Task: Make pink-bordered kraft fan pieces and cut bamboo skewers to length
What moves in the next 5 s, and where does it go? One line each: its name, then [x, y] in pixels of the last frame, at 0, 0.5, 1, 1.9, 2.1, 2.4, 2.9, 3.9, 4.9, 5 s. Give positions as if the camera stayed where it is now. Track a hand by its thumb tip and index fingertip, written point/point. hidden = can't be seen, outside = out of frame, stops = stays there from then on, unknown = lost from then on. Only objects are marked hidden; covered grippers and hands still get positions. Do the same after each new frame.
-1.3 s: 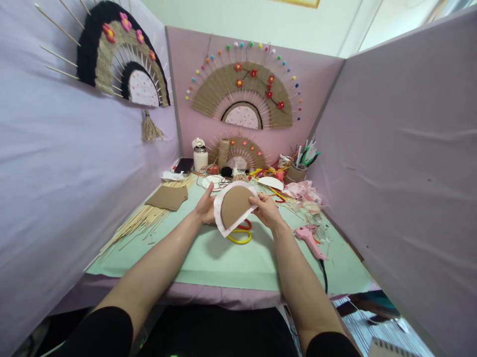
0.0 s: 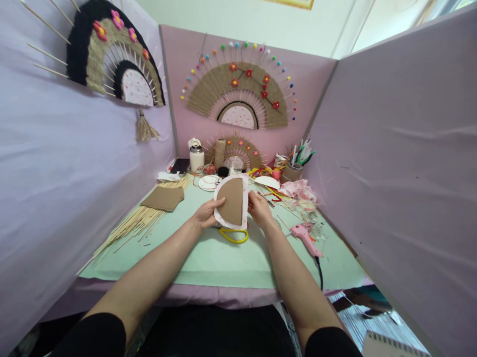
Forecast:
pink-bordered kraft semicircle: [233, 202] [235, 204] [233, 200] [190, 183] [191, 183] [187, 181] [208, 185] [197, 171] stops
scissors with red and yellow handles: [233, 234] [233, 234] [233, 234] [223, 229] [223, 230] [236, 205] [238, 207] [237, 207] [229, 214] [229, 214]
left hand: [227, 199]/[233, 194] [234, 202]/[236, 193] [231, 199]/[232, 190] [188, 185]/[186, 177] [190, 186]/[188, 178] [185, 184]/[183, 175] [203, 188]/[208, 181] [201, 185]/[198, 175] stops
right hand: [250, 190]/[244, 195] [246, 193]/[238, 198] [248, 191]/[239, 195] [231, 231]/[233, 225] [231, 235]/[234, 230] [237, 206]/[239, 213] [232, 202]/[233, 206] [233, 207]/[239, 209] [227, 216]/[235, 220] [227, 216]/[235, 219]

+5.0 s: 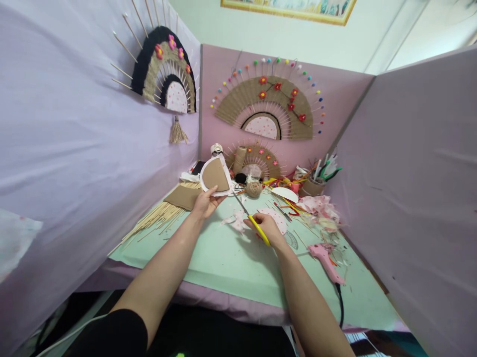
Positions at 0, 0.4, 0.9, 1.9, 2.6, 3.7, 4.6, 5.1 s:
pink-bordered kraft semicircle: [215, 176] [216, 175] [217, 176] [216, 175] [213, 175] [248, 193] [213, 178] [211, 179]
scissors with red and yellow handles: [252, 220] [252, 219] [251, 219] [252, 219] [255, 218] [274, 209] [251, 221] [251, 222]
left hand: [218, 186]/[217, 178] [219, 186]/[219, 179] [219, 187]/[220, 179] [219, 187]/[219, 179] [217, 186]/[216, 178] [243, 201]/[246, 200] [212, 183]/[212, 178] [212, 182]/[211, 178]
right hand: [244, 222]/[251, 226] [244, 222]/[251, 226] [244, 222]/[251, 226] [245, 221]/[252, 226] [248, 220]/[259, 225] [262, 203]/[267, 207] [244, 223]/[251, 229] [243, 223]/[251, 230]

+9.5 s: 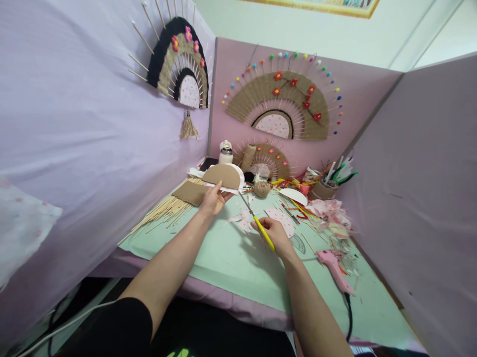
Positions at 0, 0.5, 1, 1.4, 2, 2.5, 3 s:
pink-bordered kraft semicircle: [224, 178] [224, 177] [223, 178] [222, 177] [231, 178] [253, 199] [251, 243]
scissors with red and yellow handles: [257, 220] [257, 221] [256, 221] [257, 222] [257, 224] [263, 231] [263, 231]
left hand: [222, 181]/[223, 176] [222, 181]/[223, 177] [222, 180]/[223, 177] [222, 180]/[223, 178] [229, 184]/[230, 179] [248, 208]/[251, 201] [250, 226]/[254, 226]
right hand: [250, 224]/[257, 229] [250, 224]/[257, 230] [250, 223]/[257, 229] [249, 225]/[257, 230] [261, 228]/[261, 227] [267, 212]/[265, 205] [258, 224]/[257, 220]

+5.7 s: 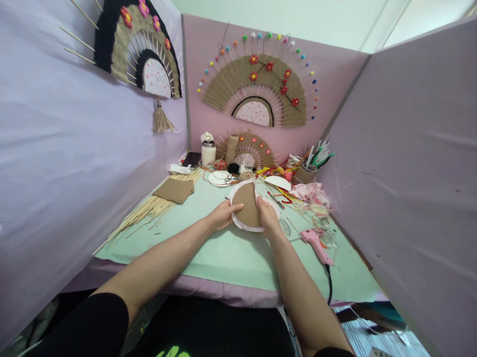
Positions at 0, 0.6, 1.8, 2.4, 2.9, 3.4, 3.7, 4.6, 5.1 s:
pink hot glue gun: [315, 244] [315, 244] [336, 231] [279, 214] [280, 213] [279, 214] [279, 214] [274, 215] [274, 216]
left hand: [245, 205]/[248, 200] [245, 206]/[248, 201] [239, 195]/[238, 197] [245, 206]/[246, 207] [245, 207]/[246, 208] [246, 207]/[246, 211] [246, 207]/[246, 210] [244, 203]/[244, 202] [241, 200]/[241, 202]
right hand: [258, 195]/[249, 203] [252, 197]/[247, 207] [335, 227]/[320, 227] [276, 221]/[270, 232] [275, 221]/[271, 232] [274, 221]/[270, 232] [273, 222]/[270, 234] [270, 225]/[268, 235] [269, 227]/[268, 240]

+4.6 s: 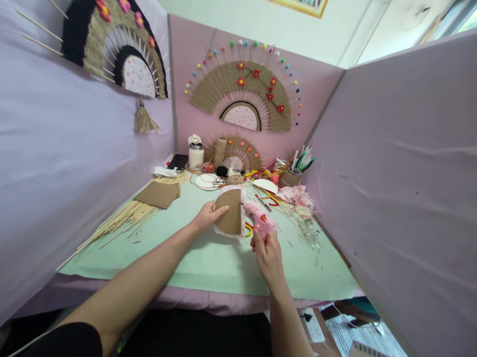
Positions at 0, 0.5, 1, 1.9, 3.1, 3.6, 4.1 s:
pink-bordered kraft semicircle: [229, 212] [228, 211] [227, 208] [224, 205] [219, 197] stops
pink hot glue gun: [261, 219] [261, 220] [258, 222] [258, 223] [256, 226] stops
left hand: [230, 207]/[231, 206] [228, 205]/[228, 206] [227, 203]/[227, 203] [224, 200]/[224, 199] [216, 194]/[217, 192] stops

